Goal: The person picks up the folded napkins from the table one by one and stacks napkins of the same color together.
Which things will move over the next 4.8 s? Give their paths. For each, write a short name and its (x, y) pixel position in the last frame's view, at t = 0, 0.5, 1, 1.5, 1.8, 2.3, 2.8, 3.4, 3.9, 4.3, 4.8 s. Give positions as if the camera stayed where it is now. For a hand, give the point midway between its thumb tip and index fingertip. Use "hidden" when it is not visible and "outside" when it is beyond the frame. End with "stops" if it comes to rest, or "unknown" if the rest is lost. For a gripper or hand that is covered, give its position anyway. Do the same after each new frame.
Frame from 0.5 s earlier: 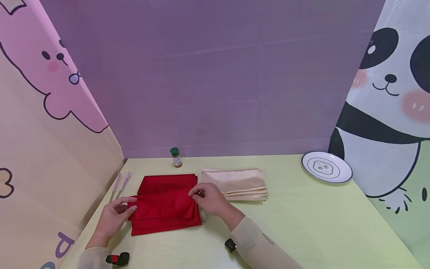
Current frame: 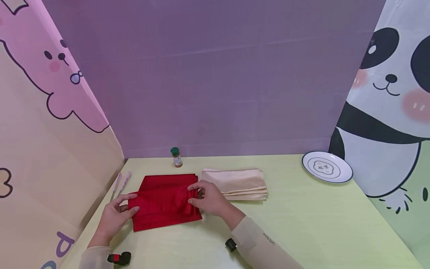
folded red napkin: (165, 208) (166, 205) (167, 204) (167, 202) (166, 199) (164, 192) (164, 186) stops
left hand: (150, 199) (150, 196) (151, 197) (151, 195) (150, 191) (148, 185) (148, 178) stops
right hand: (198, 193) (199, 190) (201, 189) (200, 188) (202, 185) (201, 181) (201, 177) stops

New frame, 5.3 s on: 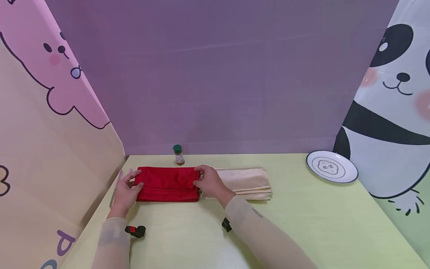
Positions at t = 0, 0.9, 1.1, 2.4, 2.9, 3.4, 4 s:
right hand: (202, 174) (203, 176) (203, 176) (204, 181) (204, 182) (205, 180) (215, 172)

